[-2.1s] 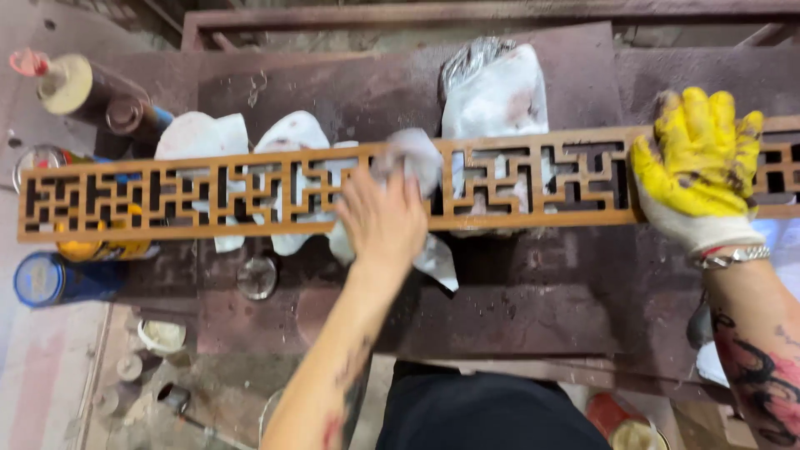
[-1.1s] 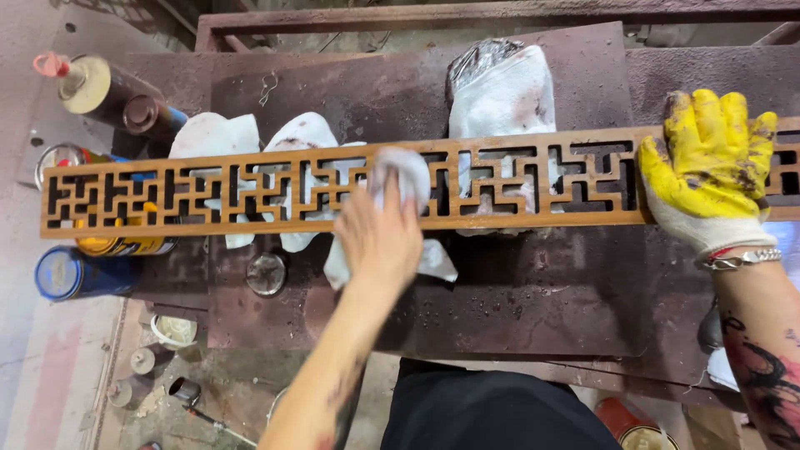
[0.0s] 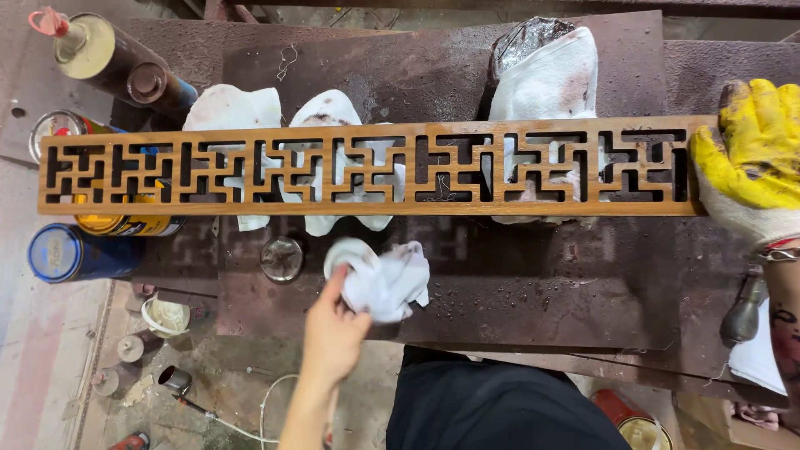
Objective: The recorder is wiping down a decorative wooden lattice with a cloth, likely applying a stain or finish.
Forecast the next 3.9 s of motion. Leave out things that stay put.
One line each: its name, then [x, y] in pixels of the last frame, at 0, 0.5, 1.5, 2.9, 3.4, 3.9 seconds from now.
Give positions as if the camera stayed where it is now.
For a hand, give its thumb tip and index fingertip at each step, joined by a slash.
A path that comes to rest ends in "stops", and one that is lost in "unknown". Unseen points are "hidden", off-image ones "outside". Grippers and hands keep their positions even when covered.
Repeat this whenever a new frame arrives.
white wiping rag: [381, 280] [388, 284] [637, 162] [605, 129] [701, 102] [619, 104]
left hand: [365, 315]/[345, 265] [343, 277]/[361, 281] [741, 183]/[715, 177] [614, 154]/[609, 129] [682, 117]/[701, 113] [635, 118]/[618, 121]
right hand: [705, 134]/[731, 97] [751, 119]/[760, 95] outside outside outside outside

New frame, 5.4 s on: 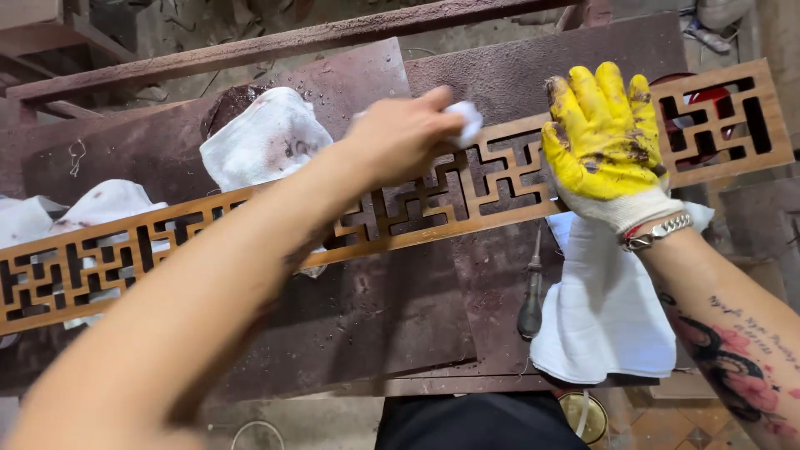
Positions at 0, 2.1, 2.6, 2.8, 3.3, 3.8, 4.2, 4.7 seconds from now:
white wiping rag: [460, 124] [273, 170] [287, 170] [315, 163] [355, 145] [337, 160] [306, 163] [333, 156]
left hand: [443, 135]/[455, 131] [272, 190]/[272, 183] [287, 188]/[286, 180] [316, 177]/[310, 171] [349, 161]/[350, 154] [332, 170]/[330, 157] [290, 184]/[304, 179] [322, 172]/[335, 169]

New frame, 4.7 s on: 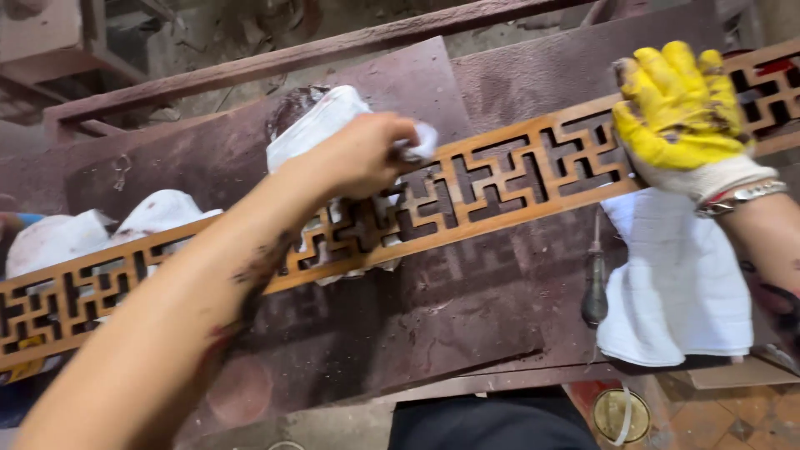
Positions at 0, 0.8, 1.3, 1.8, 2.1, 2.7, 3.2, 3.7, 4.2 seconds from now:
white wiping rag: [419, 143] [376, 159] [340, 238] [342, 212] [366, 219] [361, 172] [361, 234] [367, 245] [367, 209]
left hand: [407, 160]/[421, 156] [369, 176]/[372, 172] [375, 231]/[375, 208] [377, 204]/[372, 182] [387, 228]/[377, 214] [381, 196]/[373, 188] [382, 255]/[372, 239] [374, 251]/[366, 239] [377, 221]/[368, 207]

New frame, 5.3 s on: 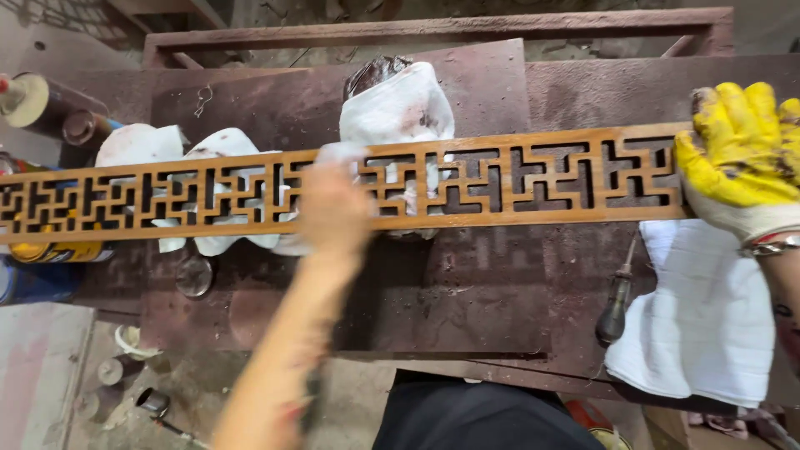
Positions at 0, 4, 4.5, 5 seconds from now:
white wiping rag: [338, 160] [363, 215] [599, 190] [453, 181]
left hand: [361, 186]/[361, 167] [348, 232]/[360, 206] [589, 217]/[598, 188] [474, 195]/[475, 178]
right hand: [685, 142]/[702, 103] [697, 136]/[707, 100] [683, 136]/[703, 103] [680, 114]/[706, 74]

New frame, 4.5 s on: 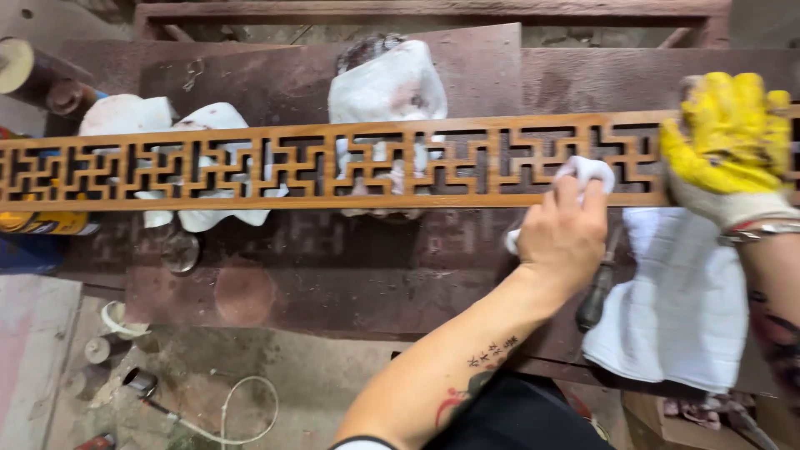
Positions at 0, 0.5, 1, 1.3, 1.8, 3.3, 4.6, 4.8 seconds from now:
white wiping rag: [580, 179] [437, 166] [425, 202] [317, 217] [342, 154] [469, 98] [564, 128] [542, 138]
left hand: [570, 206]/[579, 177] [458, 181]/[460, 164] [427, 231]/[430, 205] [398, 215]/[423, 178] [400, 170]/[380, 170] [488, 110]/[477, 118] [583, 145]/[575, 147] [535, 152]/[538, 137]
right hand: [667, 130]/[687, 97] [664, 107]/[691, 68] [659, 114]/[684, 74] [657, 122]/[681, 80] [665, 129]/[688, 88] [667, 111]/[689, 77] [659, 118]/[689, 69] [661, 117]/[689, 70]

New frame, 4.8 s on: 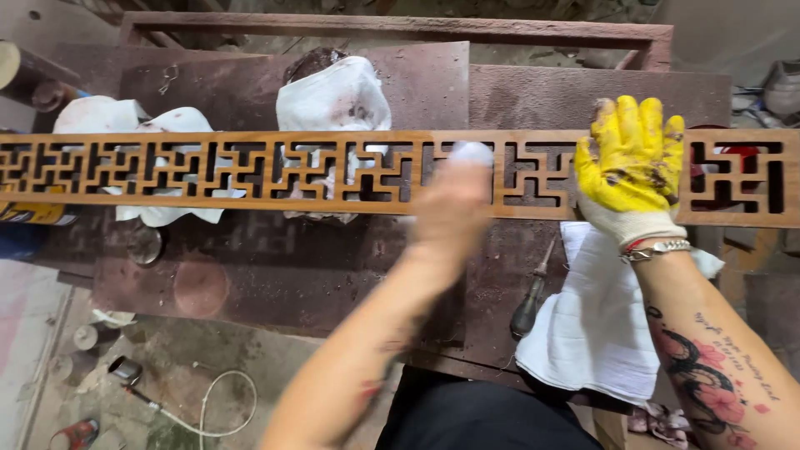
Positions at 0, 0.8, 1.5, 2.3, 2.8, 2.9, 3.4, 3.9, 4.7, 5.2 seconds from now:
white wiping rag: [468, 160] [352, 219] [344, 173] [407, 145] [374, 162] [374, 158] [366, 149] [373, 159] [372, 165] [358, 152]
left hand: [462, 172]/[463, 159] [390, 208]/[393, 194] [402, 167]/[399, 156] [407, 145]/[407, 134] [407, 155]/[404, 148] [406, 147]/[404, 145] [385, 127]/[391, 117] [402, 143]/[402, 140] [400, 138]/[403, 143] [399, 123]/[409, 114]

